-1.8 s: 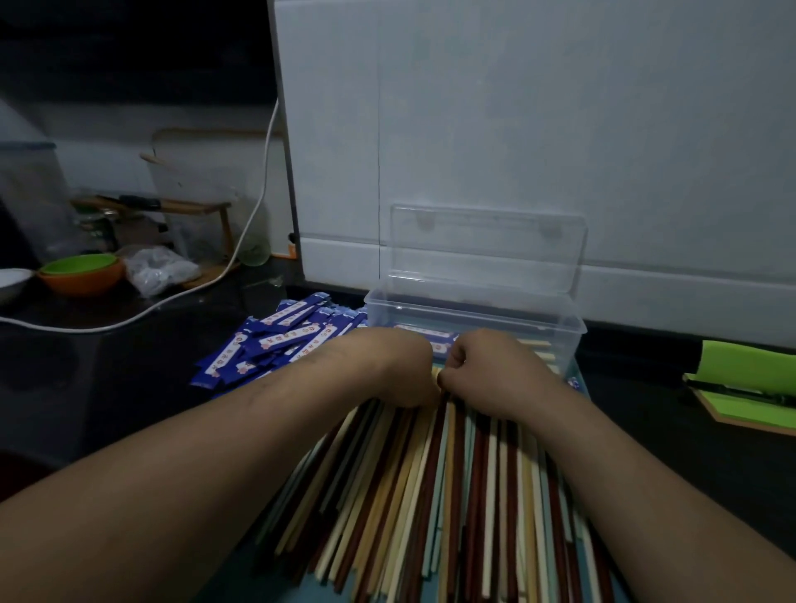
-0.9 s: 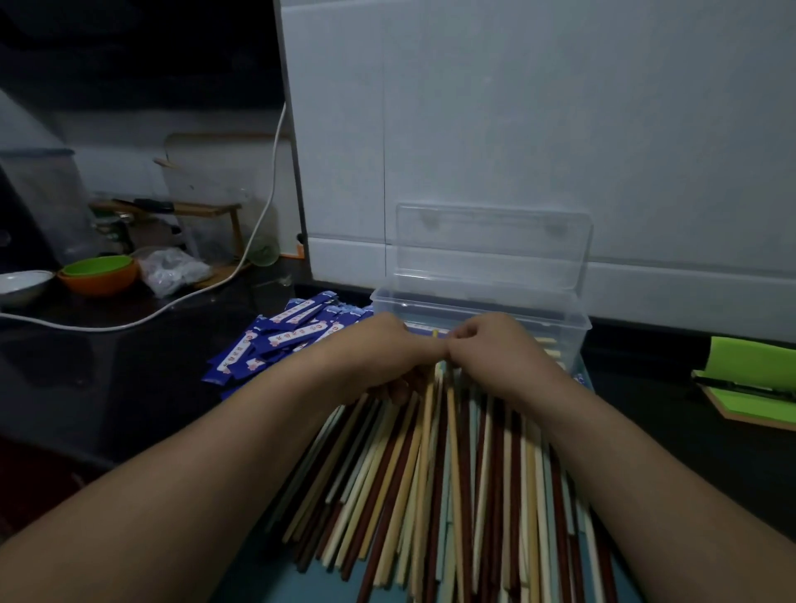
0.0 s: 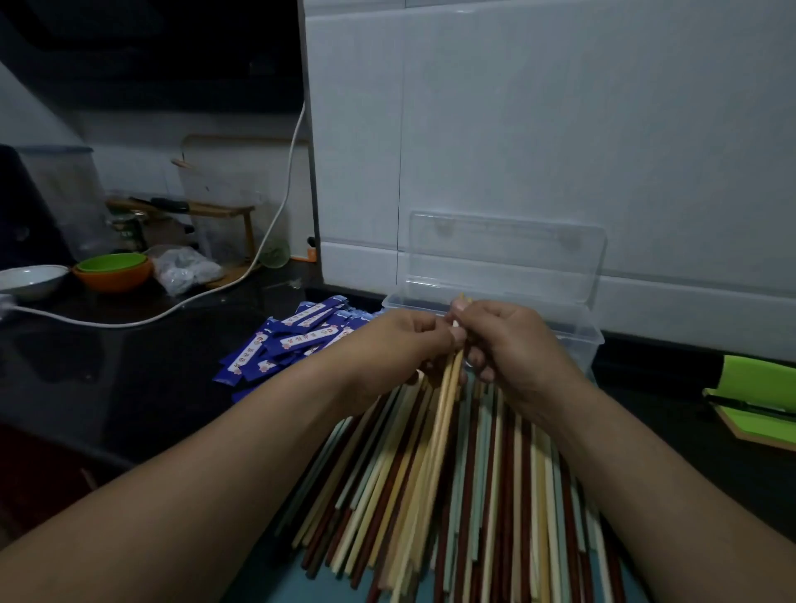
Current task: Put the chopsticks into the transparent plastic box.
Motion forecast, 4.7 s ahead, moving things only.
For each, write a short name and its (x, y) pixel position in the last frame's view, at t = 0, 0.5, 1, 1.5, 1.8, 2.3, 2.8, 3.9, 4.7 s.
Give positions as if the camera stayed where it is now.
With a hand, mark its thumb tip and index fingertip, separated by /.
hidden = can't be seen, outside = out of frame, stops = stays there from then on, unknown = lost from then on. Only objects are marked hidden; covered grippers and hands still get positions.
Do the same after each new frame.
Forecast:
wooden chopstick pair with silver bands: (438, 435) (464, 331) (491, 307) (475, 321) (477, 321) (489, 310) (543, 284) (445, 314) (506, 276)
blue paper chopstick sleeve: hidden hidden hidden hidden (361, 326) (391, 337) (389, 345) (399, 334) (447, 287)
left hand: (460, 331)/(467, 354) (453, 328)/(469, 365) (398, 305)/(404, 324) (352, 327)/(338, 333) (358, 327)/(350, 322) (425, 335)/(416, 341) (422, 346)/(414, 349) (444, 338)/(432, 339) (497, 284)/(502, 275)
right hand: (456, 300)/(445, 327) (493, 274)/(476, 300) (484, 285)/(466, 313) (471, 294)/(457, 327) (472, 295)/(456, 326) (481, 287)/(465, 319) (555, 253)/(525, 285) (507, 272)/(492, 288) (591, 261)/(593, 245)

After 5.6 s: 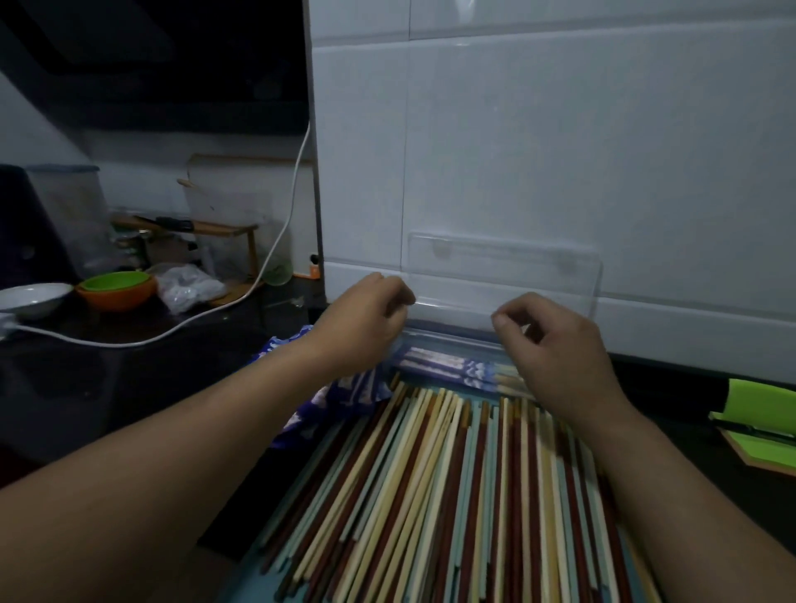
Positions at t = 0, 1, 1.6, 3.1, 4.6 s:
plain bamboo chopstick pair: hidden hidden hidden (428, 485) (542, 326)
blue paper chopstick sleeve: hidden (356, 334) (366, 344) (359, 320) (418, 386)
left hand: (406, 306)/(415, 302) (348, 353)/(339, 344) (379, 356)/(361, 361) (355, 336)/(360, 346) (430, 400)/(425, 392)
right hand: (502, 318)/(497, 326) (443, 398)/(457, 406) (426, 417)/(437, 417) (405, 401)/(419, 410) (530, 313)/(521, 330)

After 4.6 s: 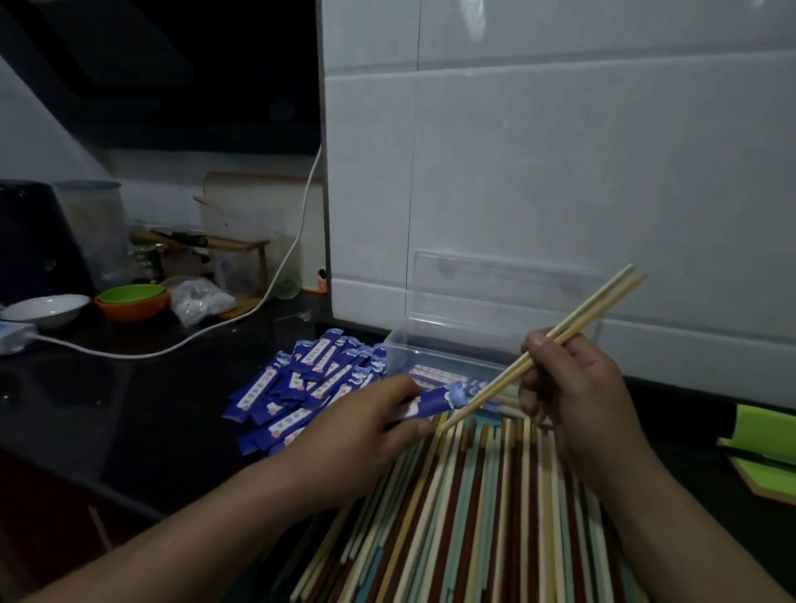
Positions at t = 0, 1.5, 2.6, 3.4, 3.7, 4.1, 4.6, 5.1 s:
plain bamboo chopstick pair: (544, 349) (501, 360) (537, 324) (496, 362) (493, 374) stops
blue paper chopstick sleeve: (420, 405) (418, 395) (482, 321) (451, 359) (456, 368) stops
left hand: (432, 420)/(427, 412) (458, 403)/(454, 411) (436, 325)/(426, 287) (415, 359)/(414, 307) (415, 369)/(416, 321) (427, 401)/(433, 366) (425, 405)/(419, 386) (329, 435)/(338, 421)
right hand: (533, 335)/(523, 351) (505, 349)/(495, 359) (622, 316)/(609, 320) (561, 343)/(571, 357) (553, 337)/(558, 321) (522, 376)/(525, 362) (515, 443)/(521, 460) (431, 463)/(462, 470)

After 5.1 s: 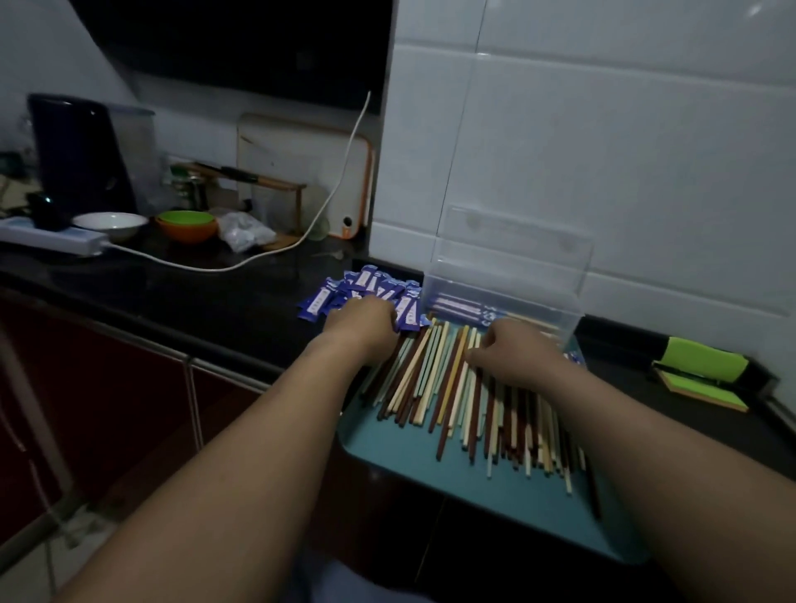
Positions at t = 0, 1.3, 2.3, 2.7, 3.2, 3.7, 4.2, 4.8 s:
cream chopstick pair: hidden (467, 388) (455, 389) (465, 385) (491, 323) (516, 298) (518, 276) (549, 238)
blue paper chopstick sleeve: (400, 311) (420, 296) (428, 306) (433, 304) (451, 331) (434, 315) (420, 333) (420, 327)
left hand: (392, 330)/(394, 324) (422, 297)/(423, 315) (434, 325)/(438, 332) (440, 319)/(444, 326) (474, 338)/(465, 350) (454, 298)/(459, 327) (441, 278)/(458, 314) (439, 281)/(455, 306)
right hand: (466, 351)/(487, 357) (452, 344)/(466, 347) (437, 346)/(460, 356) (446, 338)/(460, 357) (493, 313)/(487, 319) (506, 291)/(495, 300) (506, 268)/(498, 280) (539, 229)/(531, 238)

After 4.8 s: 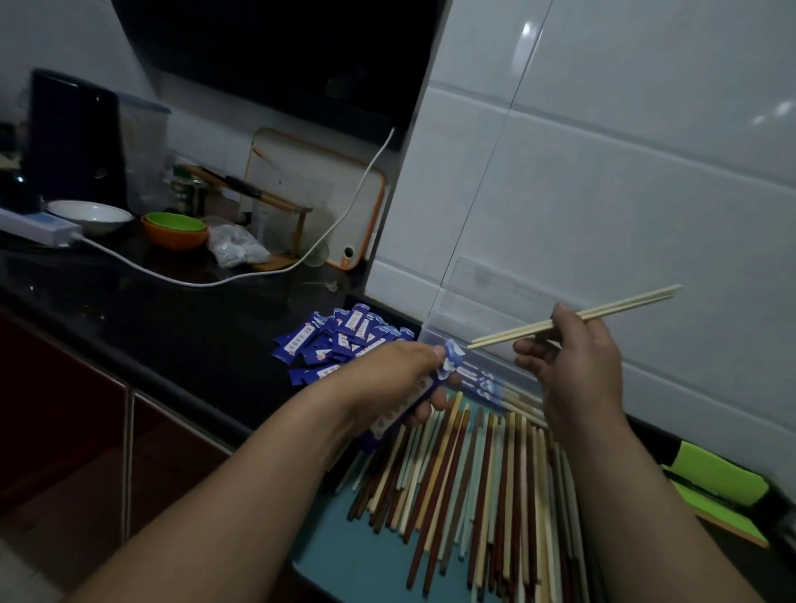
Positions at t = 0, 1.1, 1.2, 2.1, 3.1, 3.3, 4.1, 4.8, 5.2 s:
cream chopstick pair: (572, 318) (548, 313) (536, 315) (450, 350) (453, 374) (471, 354) (510, 386) stops
blue paper chopstick sleeve: (410, 397) (398, 405) (401, 401) (416, 385) (441, 408) (474, 367) (490, 368) stops
left hand: (440, 346)/(454, 377) (442, 352)/(446, 383) (450, 358)/(451, 381) (446, 358)/(448, 377) (476, 378)/(465, 397) (471, 346)/(457, 348) (442, 354)/(439, 339) (405, 368)/(384, 339) (409, 365)/(389, 354)
right hand: (561, 306)/(551, 315) (531, 307)/(516, 318) (525, 308)/(512, 319) (489, 320)/(472, 331) (503, 331)/(483, 344) (524, 323)/(516, 333) (557, 331)/(567, 320) (466, 352)/(470, 366) (445, 380)/(446, 382)

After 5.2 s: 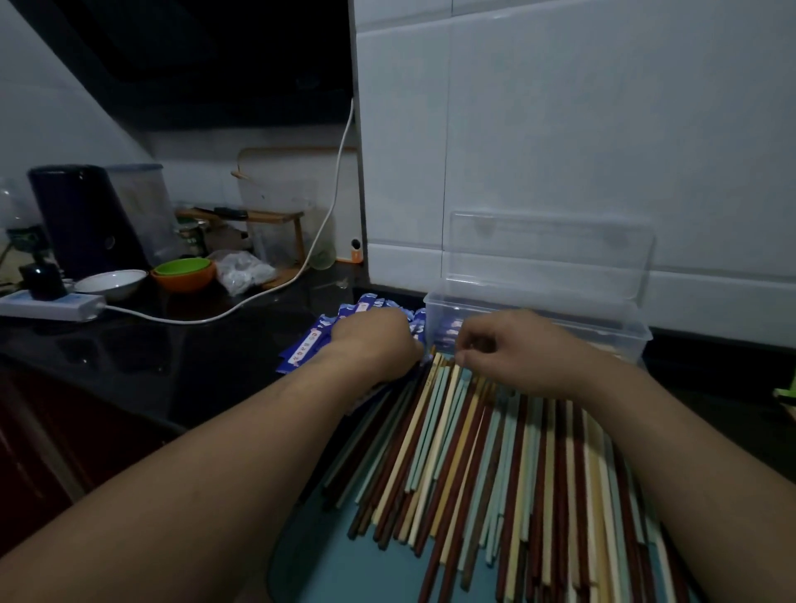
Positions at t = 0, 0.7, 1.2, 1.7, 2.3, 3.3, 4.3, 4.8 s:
mint green chopstick pair: (424, 426) (424, 426) (418, 445) (413, 448) (437, 417) (482, 331) (515, 285) (498, 297)
blue paper chopstick sleeve: (413, 336) (432, 355) (434, 357) (446, 358) (437, 335) (412, 375) (419, 348) (426, 348)
left hand: (417, 345)/(394, 340) (446, 389)/(428, 384) (444, 396)/(432, 390) (452, 398)/(433, 396) (466, 357)/(452, 380) (435, 317)/(461, 347) (455, 340)/(446, 345) (462, 342)/(450, 348)
right hand: (453, 353)/(456, 355) (451, 378)/(442, 366) (453, 378)/(430, 363) (449, 383)/(433, 382) (449, 346)/(443, 357) (497, 274)/(491, 295) (552, 245)/(537, 266) (519, 255)/(512, 274)

